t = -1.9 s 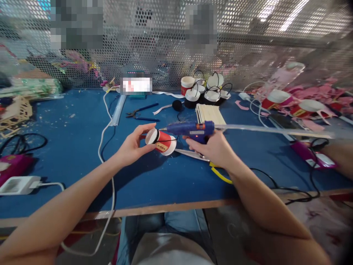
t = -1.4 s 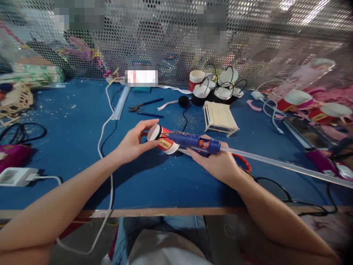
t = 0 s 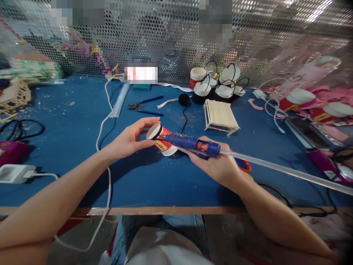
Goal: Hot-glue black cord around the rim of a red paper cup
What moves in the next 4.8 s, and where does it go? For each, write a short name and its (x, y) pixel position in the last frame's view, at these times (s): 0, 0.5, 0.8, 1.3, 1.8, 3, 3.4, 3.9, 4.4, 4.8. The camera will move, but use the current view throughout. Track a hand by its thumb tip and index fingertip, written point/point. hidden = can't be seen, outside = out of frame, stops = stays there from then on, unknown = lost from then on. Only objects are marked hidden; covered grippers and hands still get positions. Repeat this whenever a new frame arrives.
blue hot glue gun: (194, 145) (197, 144) (198, 139) (199, 142) (192, 150) (198, 142) (198, 136) (206, 120) (222, 106) (223, 116)
black cord: (184, 127) (185, 126) (185, 124) (184, 125) (182, 127) (183, 125) (184, 122) (179, 133) (181, 132) (175, 139)
right hand: (188, 151)/(192, 150) (189, 151)/(194, 150) (191, 148)/(194, 149) (190, 147)/(194, 148) (189, 156)/(191, 157) (191, 148)/(194, 149) (191, 144)/(191, 146) (198, 132)/(201, 133) (219, 109)/(226, 119) (179, 135)/(182, 129)

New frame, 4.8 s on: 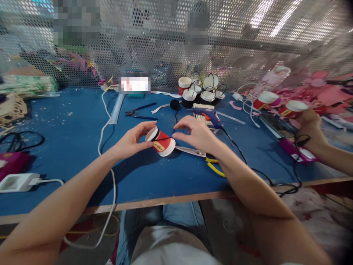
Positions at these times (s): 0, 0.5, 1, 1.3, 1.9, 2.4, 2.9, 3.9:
red paper cup: (162, 142) (162, 152) (163, 154) (164, 155) (165, 160) stops
left hand: (155, 144)/(157, 124) (158, 153)/(163, 131) (158, 155)/(164, 133) (159, 155)/(165, 134) (159, 159)/(169, 140) (163, 161)/(171, 140) (165, 163)/(172, 141) (169, 164)/(169, 132)
right hand: (174, 134)/(175, 129) (170, 145)/(173, 147) (170, 145)/(171, 148) (170, 145)/(171, 148) (171, 147)/(163, 147) (169, 149)/(160, 149) stops

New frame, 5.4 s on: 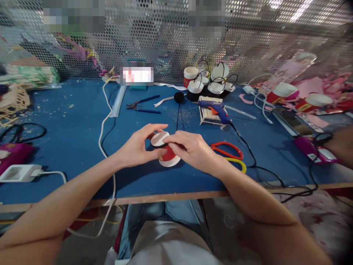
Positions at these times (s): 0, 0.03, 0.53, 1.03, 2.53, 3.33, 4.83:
red paper cup: (167, 150) (166, 150) (166, 147) (168, 145) (166, 140) stops
blue hot glue gun: (217, 110) (217, 110) (217, 110) (213, 107) (198, 134) (199, 134) (200, 131)
black cord: (177, 127) (177, 127) (174, 137) (176, 128) (175, 123) stops
left hand: (167, 152)/(168, 127) (166, 151)/(168, 128) (162, 144)/(165, 126) (163, 144)/(166, 127) (159, 139)/(161, 122) (158, 140)/(162, 122) (158, 142)/(163, 122)
right hand: (172, 143)/(160, 143) (172, 143)/(160, 144) (180, 132)/(176, 126) (216, 114)/(215, 114) (190, 140)/(190, 143) stops

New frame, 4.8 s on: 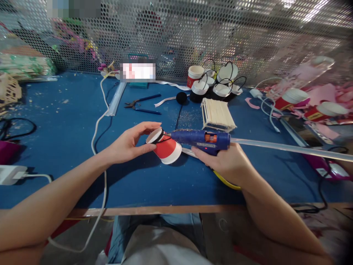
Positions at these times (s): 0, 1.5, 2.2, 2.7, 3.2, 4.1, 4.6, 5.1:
red paper cup: (165, 146) (164, 148) (165, 148) (165, 148) (165, 147) (162, 155) (166, 161) (167, 163)
blue hot glue gun: (203, 139) (202, 137) (203, 142) (199, 136) (223, 100) (223, 115) stops
black cord: (176, 126) (177, 125) (177, 127) (177, 124) (175, 130) (167, 143) (171, 147) (170, 147)
left hand: (155, 148)/(162, 126) (152, 149)/(162, 126) (155, 149)/(163, 125) (154, 150)/(163, 126) (155, 147)/(160, 122) (155, 152)/(163, 129) (158, 158)/(167, 139) (158, 160)/(168, 141)
right hand: (194, 147)/(192, 150) (194, 145)/(191, 148) (194, 149)/(192, 153) (191, 144)/(197, 147) (220, 106)/(219, 117) (170, 145)/(171, 145) (173, 147)/(175, 149) (173, 146)/(175, 150)

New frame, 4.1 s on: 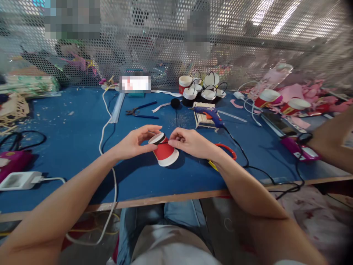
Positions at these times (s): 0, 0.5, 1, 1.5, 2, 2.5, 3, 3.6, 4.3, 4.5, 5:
red paper cup: (164, 150) (167, 155) (168, 156) (169, 157) (167, 158) (167, 157) (166, 158) (167, 160) (170, 151) (168, 151) (169, 136)
black cord: (167, 140) (170, 142) (170, 143) (170, 140) (175, 129) (175, 128) (175, 129) (175, 130) (176, 126) (176, 126) (178, 129)
left hand: (157, 148)/(162, 129) (160, 153)/(167, 136) (161, 154)/(168, 138) (160, 155)/(168, 137) (159, 152)/(164, 134) (148, 130)/(147, 133) (154, 134)/(142, 136) (170, 155)/(173, 139) (170, 155)/(170, 131) (166, 150)/(168, 131) (164, 142)/(167, 122)
right hand: (170, 141)/(170, 142) (172, 142)/(174, 145) (173, 142)/(174, 145) (173, 142)/(169, 140) (173, 143)/(166, 143) (173, 143)/(167, 143) (172, 144)/(165, 144) (173, 145)/(165, 145) (173, 144)/(168, 138) (173, 145)/(166, 137) (216, 112)/(216, 112)

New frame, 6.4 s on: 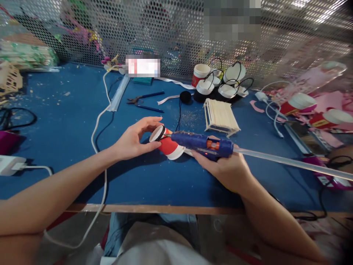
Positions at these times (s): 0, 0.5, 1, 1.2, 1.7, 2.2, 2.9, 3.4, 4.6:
blue hot glue gun: (204, 144) (199, 149) (205, 147) (206, 146) (211, 140) (207, 144) (205, 145) (200, 155) (208, 143)
left hand: (160, 146)/(164, 120) (162, 145)/(163, 120) (160, 147)/(165, 119) (160, 148)/(165, 121) (158, 151)/(166, 117) (158, 151)/(164, 116) (160, 148)/(161, 113) (160, 147)/(160, 113) (157, 152)/(165, 116)
right hand: (196, 151)/(191, 152) (194, 153)/(191, 155) (197, 152)/(192, 154) (198, 152)/(193, 153) (202, 151)/(194, 152) (199, 150)/(197, 151) (199, 150)/(196, 153) (195, 160)/(196, 158) (200, 153)/(193, 152)

